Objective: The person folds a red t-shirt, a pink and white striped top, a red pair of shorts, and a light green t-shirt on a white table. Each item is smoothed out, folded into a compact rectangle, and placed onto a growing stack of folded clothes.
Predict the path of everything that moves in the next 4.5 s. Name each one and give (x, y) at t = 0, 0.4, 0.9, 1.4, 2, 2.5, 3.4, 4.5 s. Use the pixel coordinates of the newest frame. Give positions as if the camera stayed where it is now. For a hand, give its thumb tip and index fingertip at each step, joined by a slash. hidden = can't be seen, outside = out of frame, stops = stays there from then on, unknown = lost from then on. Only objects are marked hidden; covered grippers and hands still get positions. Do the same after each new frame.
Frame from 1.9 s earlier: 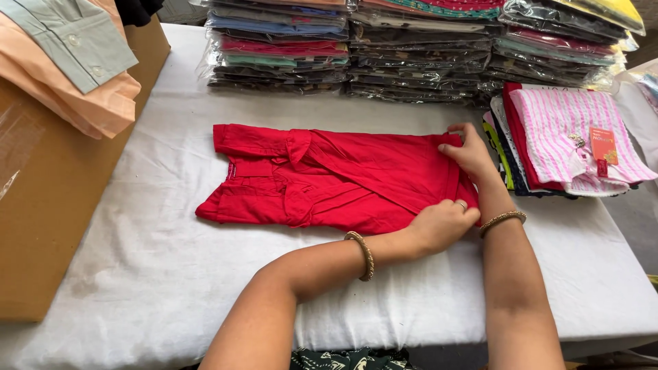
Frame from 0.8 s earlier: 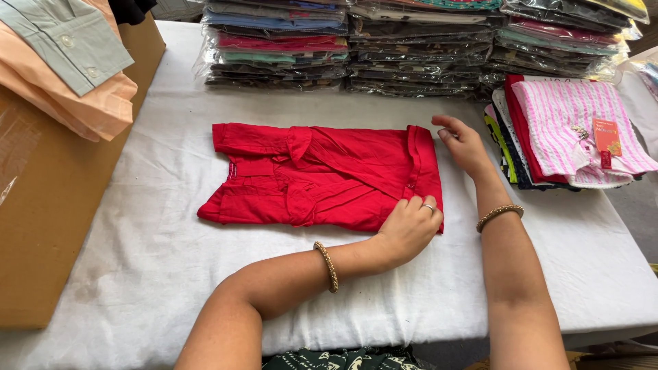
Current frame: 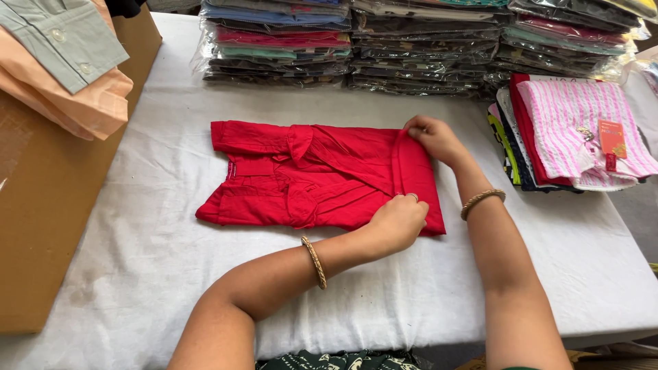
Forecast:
red top with smocked panel: (325, 177) (316, 180) (302, 175) (256, 174) (267, 146) (351, 95) (345, 182) (346, 178)
left hand: (422, 223)/(417, 218) (431, 236)/(445, 221) (397, 198)/(388, 190) (206, 216)/(194, 212) (189, 161)/(189, 149) (283, 77)/(293, 67) (290, 117)/(295, 118) (301, 134)/(307, 113)
right hand: (413, 128)/(407, 129) (418, 137)/(404, 136) (403, 118)/(396, 112) (222, 120)/(218, 110) (303, 92)/(297, 72) (419, 97)/(422, 77) (318, 202)/(301, 177) (321, 211)/(299, 189)

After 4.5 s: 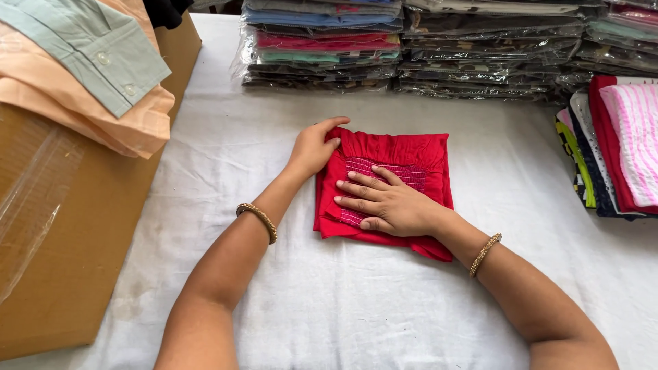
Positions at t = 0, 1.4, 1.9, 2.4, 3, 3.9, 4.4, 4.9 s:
red top with smocked panel: (385, 190) (385, 183) (386, 181) (385, 176) (391, 166) (657, 135) outside outside
left hand: (339, 139)/(346, 118) (348, 225)/(360, 190) (348, 212)/(354, 205) (371, 240)/(387, 203) (364, 220)/(378, 209) (377, 262)/(391, 237) stops
right hand: (357, 226)/(334, 199) (439, 244)/(428, 205) (431, 227)/(431, 215) (406, 232)/(403, 190) (408, 193)/(392, 168) outside outside (656, 167)/outside

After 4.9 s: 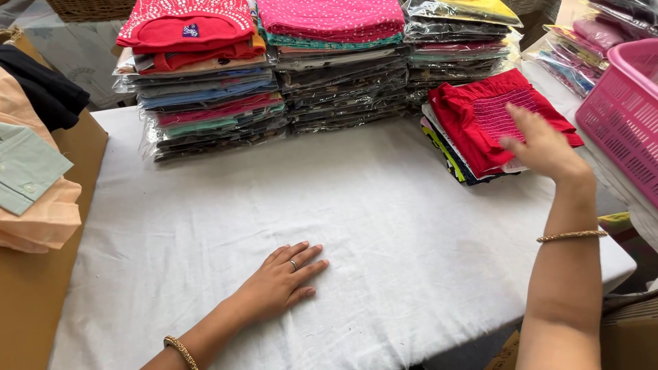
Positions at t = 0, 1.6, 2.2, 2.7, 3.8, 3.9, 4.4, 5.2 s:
light green t-shirt: hidden outside (393, 137) (361, 200) (259, 232) (249, 222) (267, 199) (334, 239)
left hand: (318, 291)/(327, 264) outside (337, 117)/(381, 94) (318, 187)/(325, 145) (280, 182)/(274, 165) (239, 162)/(237, 146) (289, 179)/(289, 156) (132, 177)/(132, 139)
right hand: (499, 140)/(507, 106) (462, 48)/(455, 40) (402, 110)/(407, 83) (395, 113)/(390, 104) (279, 204)/(273, 154) (300, 199)/(288, 186) (292, 172)/(300, 124) (360, 141)/(353, 136)

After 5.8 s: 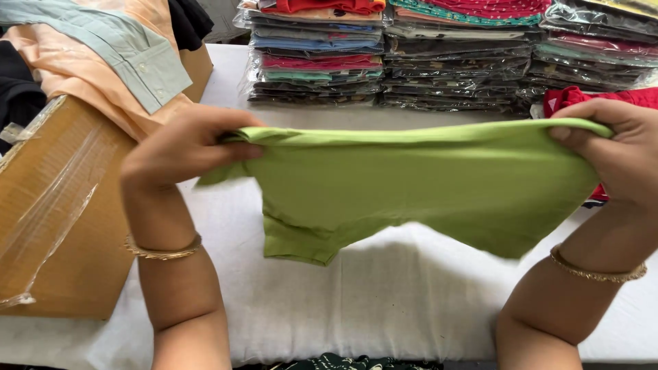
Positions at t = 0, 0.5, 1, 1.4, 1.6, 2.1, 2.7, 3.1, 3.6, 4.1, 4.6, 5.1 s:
light green t-shirt: (401, 185) (360, 171) (352, 169) (341, 159) (347, 165) (353, 196) (359, 202) (366, 194) (363, 201) (359, 187) (357, 188) (351, 191)
left hand: (259, 158)/(271, 142) (305, 102)/(301, 85) (287, 155)/(277, 132) (264, 226)/(279, 204) (252, 210)/(269, 205) (325, 204)/(325, 185) (264, 131)/(253, 122) (277, 112)/(279, 109) (329, 140)/(330, 136) (271, 151)/(255, 129) (268, 197)/(256, 167) (285, 272)/(289, 230)
right hand: (553, 125)/(553, 122) (448, 109)/(462, 87) (423, 147)/(433, 130) (453, 221)/(451, 203) (489, 215)/(481, 210) (423, 196)/(417, 175) (447, 142)/(452, 130) (459, 129)/(464, 125) (416, 151)/(421, 133) (437, 156)/(450, 136) (471, 210)/(483, 187) (448, 262)/(450, 225)

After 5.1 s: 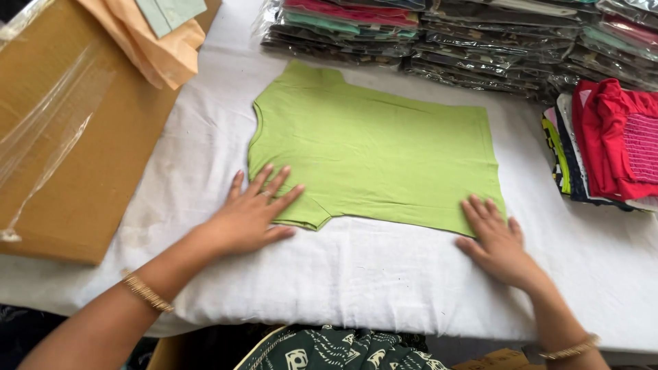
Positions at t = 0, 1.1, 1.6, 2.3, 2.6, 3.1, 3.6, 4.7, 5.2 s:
light green t-shirt: (372, 154) (380, 152) (376, 158) (366, 152) (380, 160) (392, 147) (389, 148) (377, 141) (378, 145)
left hand: (297, 228)/(303, 186) (263, 144)/(256, 122) (280, 142)/(284, 126) (268, 245)/(294, 208) (280, 212)/(286, 206) (287, 146)/(280, 151) (288, 147)/(281, 144) (334, 197)/(347, 169) (314, 202)/(316, 162)
right hand: (457, 239)/(464, 202) (321, 163)/(315, 163) (286, 201)/(278, 171) (492, 253)/(495, 222) (497, 246)/(495, 236) (504, 197)/(502, 198) (488, 201)/(493, 199) (451, 195)/(449, 170) (456, 206)/(449, 176)

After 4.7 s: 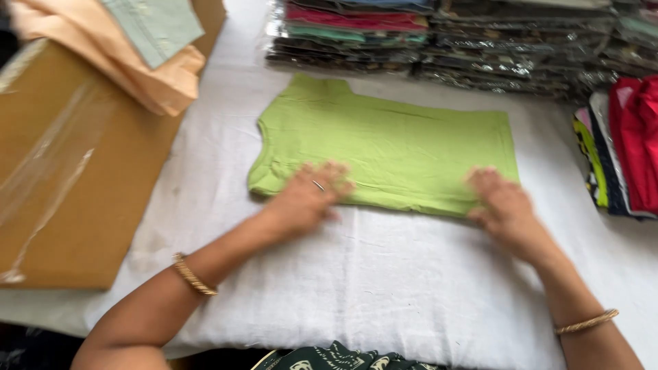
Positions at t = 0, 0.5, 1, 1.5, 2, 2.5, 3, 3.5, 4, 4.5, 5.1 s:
light green t-shirt: (386, 154) (386, 158) (384, 157) (397, 154) (399, 149) (388, 159) (390, 166) stops
left hand: (340, 215)/(353, 185) (319, 221)/(321, 178) (370, 185)/(362, 143) (318, 92)/(306, 71) (302, 79)/(297, 70) (264, 110)/(286, 111) (342, 132)/(342, 104) (226, 62)/(230, 52) (304, 131)/(306, 122) (292, 122)/(298, 120) (302, 116)/(304, 95)
right hand: (469, 209)/(467, 182) (475, 221)/(467, 186) (464, 164)/(475, 135) (493, 123)/(497, 108) (510, 115)/(516, 108) (529, 142)/(507, 132) (451, 147)/(455, 123) (503, 131)/(502, 121) (489, 153)/(490, 139) (498, 146)/(497, 142) (475, 148)/(471, 123)

